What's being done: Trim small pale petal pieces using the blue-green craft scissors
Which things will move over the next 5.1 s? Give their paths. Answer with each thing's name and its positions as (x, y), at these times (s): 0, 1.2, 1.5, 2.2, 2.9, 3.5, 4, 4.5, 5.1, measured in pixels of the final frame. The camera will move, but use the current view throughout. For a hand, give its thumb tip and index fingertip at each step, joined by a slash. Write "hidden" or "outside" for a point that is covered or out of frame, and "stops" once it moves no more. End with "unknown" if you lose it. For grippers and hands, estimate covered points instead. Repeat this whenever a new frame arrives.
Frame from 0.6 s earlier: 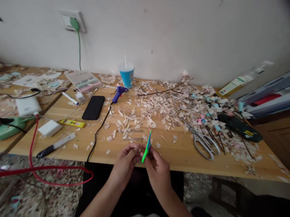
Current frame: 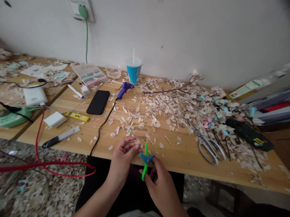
blue-green craft scissors: (146, 161) (152, 149) (153, 150) (154, 150) (146, 162) (144, 165) (144, 163) (144, 161) (146, 161)
small pale petal piece: (140, 149) hidden hidden (142, 154) (136, 152) (134, 152) (135, 151) stops
left hand: (140, 146)/(135, 139) (141, 159)/(146, 152) (141, 158)/(144, 148) (142, 154)/(141, 147) (136, 148)/(135, 147) (136, 152)/(134, 150) (137, 153)/(136, 149) stops
right hand: (145, 171)/(150, 159) (143, 157)/(152, 144) (144, 157)/(153, 144) (146, 156)/(153, 143) (146, 170)/(147, 160) (144, 177)/(146, 166) (144, 175)/(145, 165) (145, 172)/(145, 162) (148, 171)/(147, 162)

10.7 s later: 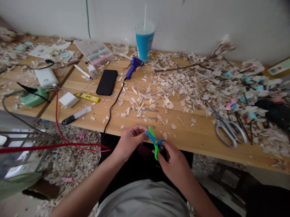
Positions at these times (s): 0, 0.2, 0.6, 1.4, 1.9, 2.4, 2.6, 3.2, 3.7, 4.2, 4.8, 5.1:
small pale petal piece: (147, 132) (147, 132) (148, 132) (147, 132) (149, 134) (151, 135) stops
left hand: (151, 134)/(148, 131) (152, 135)/(148, 132) (151, 133)/(149, 131) (150, 133)/(151, 132) (145, 134)/(152, 135) (154, 137)/(152, 134) (156, 138)/(153, 135) (155, 136)/(153, 137) (156, 139)/(153, 137) (154, 138)/(151, 137) (156, 139)/(152, 140) (155, 139)/(152, 140)
right hand: (158, 151)/(158, 144) (157, 152)/(158, 144) (159, 150)/(158, 144) (159, 150)/(159, 143) (164, 151)/(161, 145) (162, 154)/(162, 147) (161, 155)/(161, 149) (163, 154)/(161, 152) stops

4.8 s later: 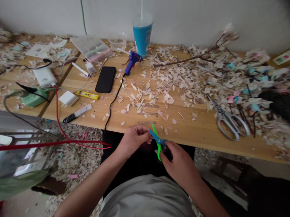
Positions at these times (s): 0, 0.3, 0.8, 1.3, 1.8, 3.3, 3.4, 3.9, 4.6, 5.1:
blue-green craft scissors: (159, 142) (159, 141) (159, 141) (158, 141) (168, 138) (176, 132) (176, 132) (181, 132) (204, 164) (214, 162)
small pale petal piece: (150, 133) (151, 132) (150, 132) (149, 131) (152, 131) (123, 123) stops
left hand: (156, 134)/(153, 135) (155, 134)/(153, 135) (154, 133)/(153, 135) (153, 132)/(152, 134) (155, 130)/(153, 132) (121, 124)/(121, 122) (122, 124)/(123, 123) (116, 118)/(119, 115) (154, 134)/(160, 125) (179, 137)/(182, 126)
right hand: (160, 151)/(160, 146) (161, 151)/(160, 148) (161, 151)/(160, 146) (159, 151)/(160, 149) (168, 147)/(168, 144) (169, 140)/(171, 136) (169, 141)/(171, 136) (173, 141)/(174, 135) (193, 155)/(193, 145) (197, 150)/(206, 141)

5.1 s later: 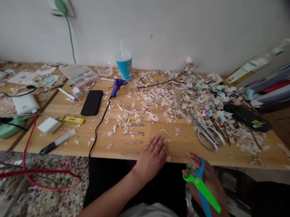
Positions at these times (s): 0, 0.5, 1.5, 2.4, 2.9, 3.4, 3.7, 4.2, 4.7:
blue-green craft scissors: (198, 182) (187, 131) (169, 116) (148, 177) (153, 162) (150, 162) stops
small pale petal piece: hidden hidden hidden (150, 154) (143, 150) (141, 153) (140, 153) (139, 151) (138, 153)
left hand: (166, 156)/(167, 143) outside (151, 185)/(158, 178) (150, 154)/(150, 151) (144, 149)/(143, 146) (145, 154)/(142, 150) (144, 154)/(141, 151) (142, 152)/(140, 150) (142, 157)/(137, 149)
right hand: (184, 169)/(188, 159) (182, 133)/(184, 124) (175, 120)/(172, 112) (162, 172)/(150, 163) (150, 173)/(152, 162) (149, 174)/(150, 170) (151, 174)/(150, 171) (153, 171)/(152, 168) (155, 172)/(151, 170)

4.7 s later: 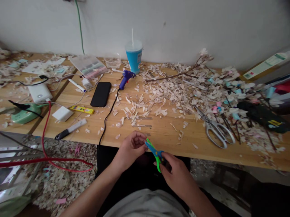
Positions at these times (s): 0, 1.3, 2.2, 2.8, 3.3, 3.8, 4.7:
small pale petal piece: (146, 143) (150, 147) (147, 149) (147, 148) (146, 147) (147, 148) (148, 149)
left hand: (151, 147)/(146, 140) (152, 149)/(152, 149) (150, 148)/(149, 148) (150, 148)/(152, 147) (150, 146)/(151, 149) (150, 148)/(150, 149) (149, 151)/(150, 154)
right hand: (161, 163)/(158, 160) (164, 163)/(160, 159) (164, 166)/(160, 161) (164, 164)/(162, 160) (165, 164)/(162, 160) (165, 165)/(162, 163) (166, 165)/(165, 159)

